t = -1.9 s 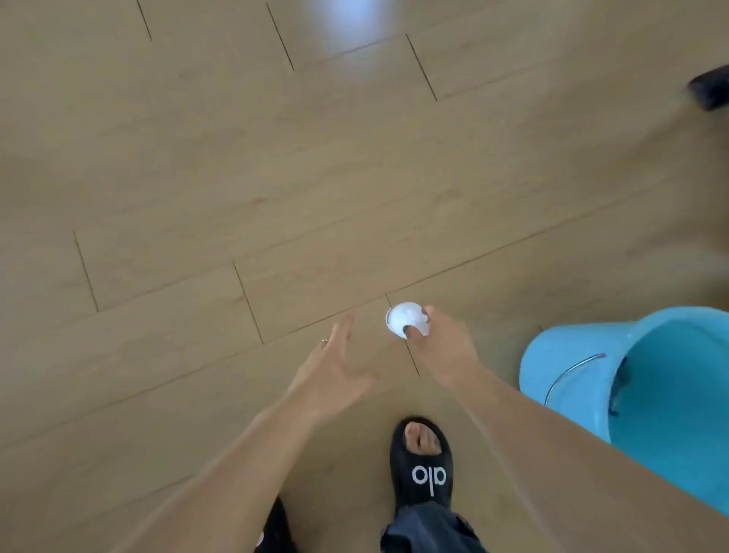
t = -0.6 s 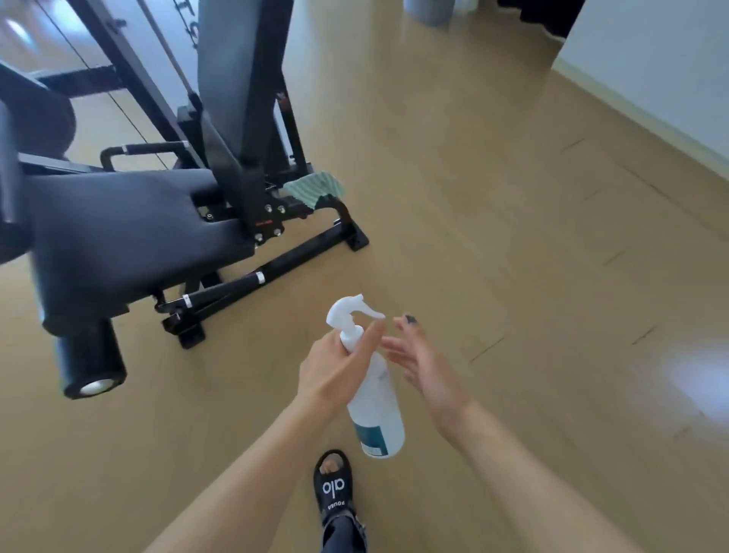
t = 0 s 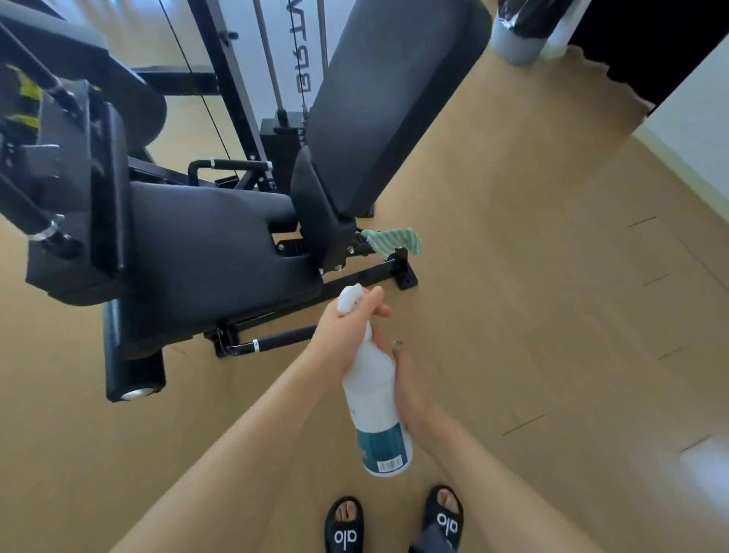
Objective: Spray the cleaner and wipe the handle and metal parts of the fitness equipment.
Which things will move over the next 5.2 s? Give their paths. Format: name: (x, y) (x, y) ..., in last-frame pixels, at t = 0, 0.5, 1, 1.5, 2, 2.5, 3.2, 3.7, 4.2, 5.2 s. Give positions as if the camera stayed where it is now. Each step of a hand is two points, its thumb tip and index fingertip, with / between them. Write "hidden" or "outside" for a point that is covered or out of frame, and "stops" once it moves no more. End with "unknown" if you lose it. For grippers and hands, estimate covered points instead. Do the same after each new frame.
white spray bottle with teal label: (371, 388) (361, 305) (356, 282) (325, 284) (259, 276) (75, 322) outside outside outside outside
green striped cloth: (392, 241) (392, 241) (393, 238) (360, 246) (283, 209) (170, 198) (91, 169) (88, 161) outside (28, 216)
left hand: (379, 290)/(384, 312) (366, 246)/(371, 262) (352, 239)/(358, 248) (338, 220)/(331, 219) (241, 205)/(250, 198) (23, 206)/(25, 241) outside outside outside outside
right hand: (396, 349)/(364, 370) (413, 244)/(426, 247) (406, 229)/(408, 235) (360, 227)/(349, 228) (271, 184)/(243, 191) (146, 159)/(138, 172) (46, 140)/(81, 164) (37, 150)/(77, 156) outside outside

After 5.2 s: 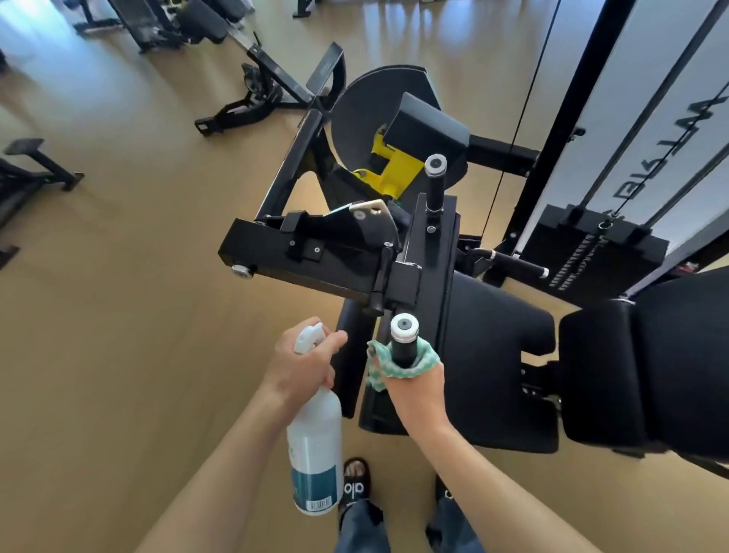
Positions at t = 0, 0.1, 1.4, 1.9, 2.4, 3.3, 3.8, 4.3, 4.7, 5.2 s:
white spray bottle with teal label: (316, 431) (313, 420) (305, 377) (315, 382) (317, 392) (331, 398) (339, 417) (347, 444) (340, 444) (262, 419)
green striped cloth: (401, 365) (405, 329) (388, 328) (388, 381) (424, 405) (412, 313) (415, 306) (431, 335) (423, 394) (384, 371)
left hand: (340, 331)/(323, 353) (343, 327)/(328, 349) (361, 312)/(340, 321) (362, 310)/(344, 321) (362, 318)/(356, 320) (372, 323)/(360, 331) (368, 333)/(355, 349) (379, 361)/(370, 371) (376, 365)/(367, 368) (315, 358)/(299, 368)
right hand: (373, 345)/(388, 354) (374, 317)/(388, 337) (402, 289)/(401, 317) (377, 345)/(391, 349) (419, 412)/(421, 381) (425, 361)/(387, 333) (435, 346)/(393, 321) (441, 386)/(419, 342) (395, 467)/(408, 423) (356, 402)/(375, 351)

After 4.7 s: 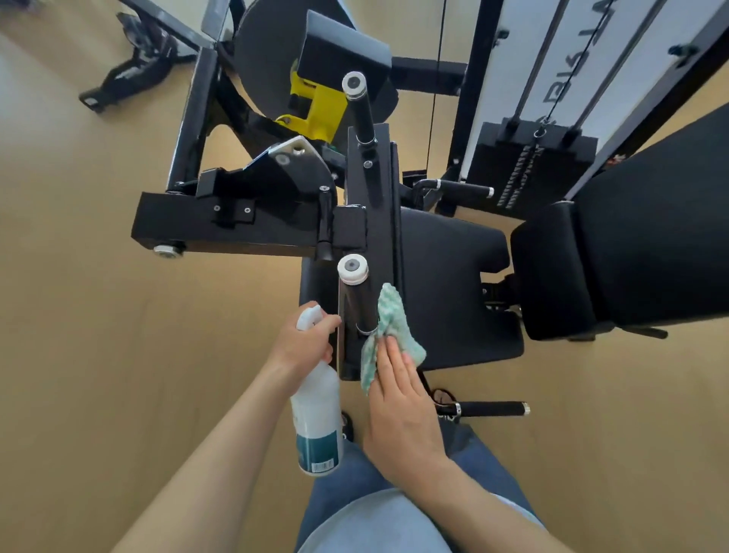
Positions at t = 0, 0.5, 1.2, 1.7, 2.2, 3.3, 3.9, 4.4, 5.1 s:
white spray bottle with teal label: (317, 401) (231, 399) (227, 390) (247, 386) (276, 385) (250, 406) (237, 417) (221, 423) (282, 451)
green striped cloth: (391, 333) (348, 321) (351, 307) (352, 327) (344, 325) (332, 260) (343, 329) (341, 289) (424, 421)
left hand: (337, 317)/(328, 322) (272, 325)/(259, 339) (270, 318)/(262, 326) (296, 322)/(286, 317) (320, 321)/(320, 306) (282, 333)/(282, 323) (285, 354)/(279, 356) (274, 357)/(265, 359) (336, 408)/(326, 407)
right hand: (377, 408)/(382, 364) (327, 358)/(333, 303) (340, 371)/(336, 330) (366, 376)/(358, 349) (358, 369)/(356, 337) (347, 305)/(349, 279) (351, 373)/(354, 352) (344, 341)/(340, 313) (458, 418)/(445, 410)

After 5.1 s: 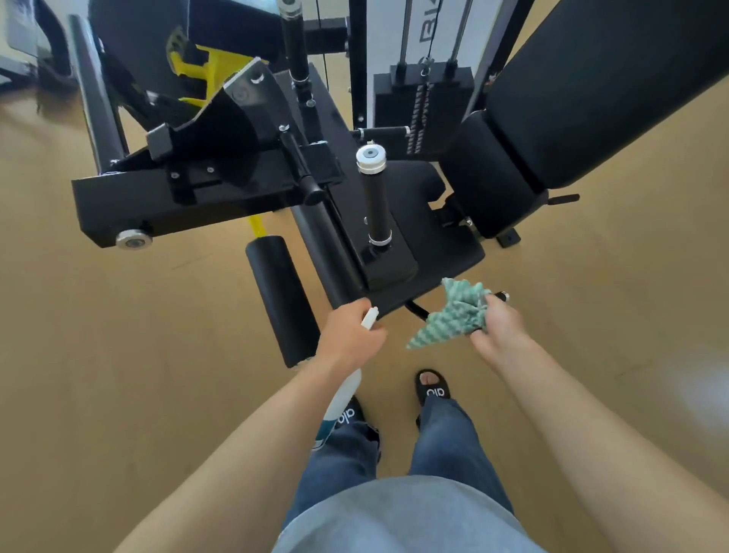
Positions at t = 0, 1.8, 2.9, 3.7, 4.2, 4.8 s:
white spray bottle with teal label: (345, 390) (313, 360) (339, 316) (277, 235) (282, 223) (284, 211)
green striped cloth: (453, 312) (421, 256) (408, 274) (398, 120) (318, 113) (314, 108)
left hand: (378, 329)/(370, 331) (338, 282)/(331, 288) (340, 224)/(330, 233) (308, 158)/(292, 160) (295, 145)/(285, 155) (289, 142)/(282, 152)
right hand: (481, 295)/(468, 293) (398, 264)/(395, 266) (409, 253)/(406, 253) (414, 96)/(398, 95) (320, 148)/(311, 121) (321, 140)/(307, 118)

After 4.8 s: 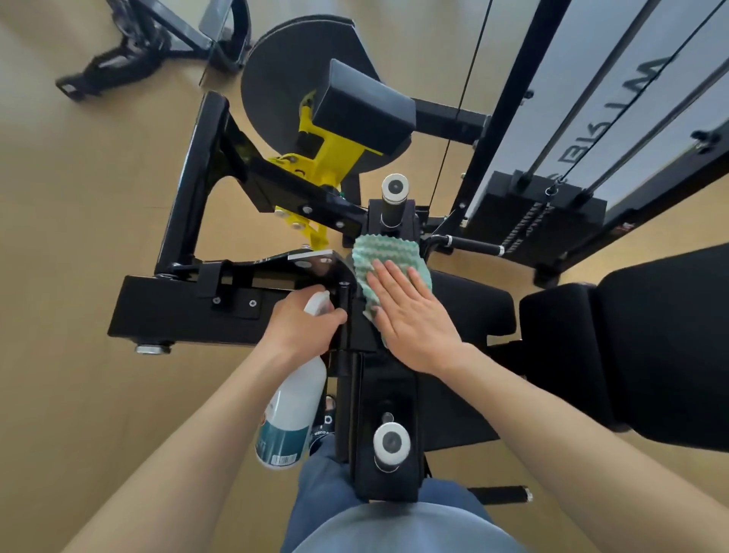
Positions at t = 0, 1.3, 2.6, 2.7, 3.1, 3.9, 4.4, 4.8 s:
white spray bottle with teal label: (295, 395) (293, 392) (275, 391) (271, 386) (266, 325) (257, 267) (256, 153) (306, 155)
green striped cloth: (387, 265) (388, 212) (393, 273) (411, 290) (439, 242) (381, 199) (384, 204) (373, 209)
left hand: (339, 310)/(325, 322) (335, 311)/(325, 318) (339, 313)/(320, 320) (349, 305)/(327, 312) (358, 229)/(333, 230) (356, 202)/(339, 197) (344, 54)/(325, 47) (344, 62)/(331, 76)
right hand: (379, 305)/(377, 268) (401, 221)/(384, 198) (409, 299)/(396, 282) (423, 272)/(411, 260) (461, 226)/(431, 211) (385, 228)/(383, 178) (395, 221)/(388, 168) (362, 200)/(377, 200)

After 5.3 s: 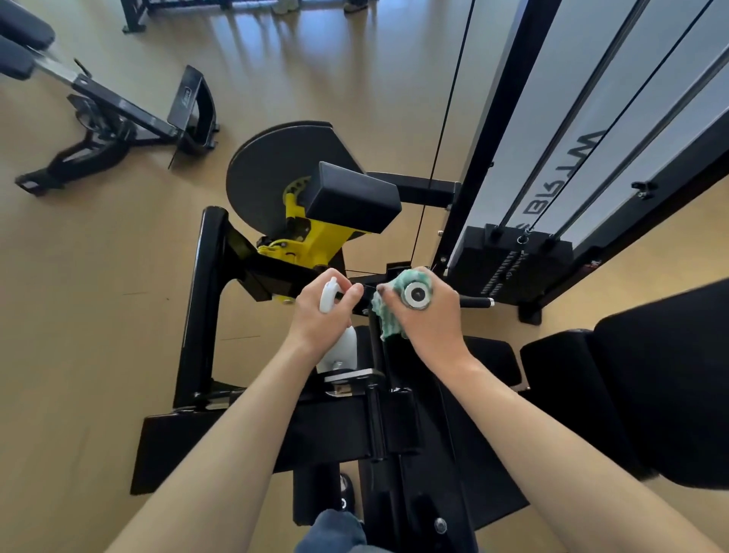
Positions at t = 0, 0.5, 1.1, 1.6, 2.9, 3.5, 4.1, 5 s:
white spray bottle with teal label: (337, 345) (337, 351) (336, 361) (333, 364) (318, 362) (288, 372) (312, 303) (261, 338)
green striped cloth: (394, 301) (391, 319) (386, 314) (411, 301) (393, 293) (381, 271) (355, 322) (359, 319)
left hand: (360, 282)/(351, 296) (361, 292)/(353, 304) (363, 304)/(351, 312) (362, 310)/(350, 314) (351, 317)/(343, 317) (348, 343)/(329, 339) (315, 313)/(311, 298) (327, 298)/(325, 287)
right hand: (380, 288)/(395, 295) (379, 293)/(391, 304) (381, 292)/(390, 299) (384, 321)/(401, 307) (423, 299)/(397, 303) (388, 251)/(374, 261) (359, 336)/(379, 335) (359, 322)/(377, 325)

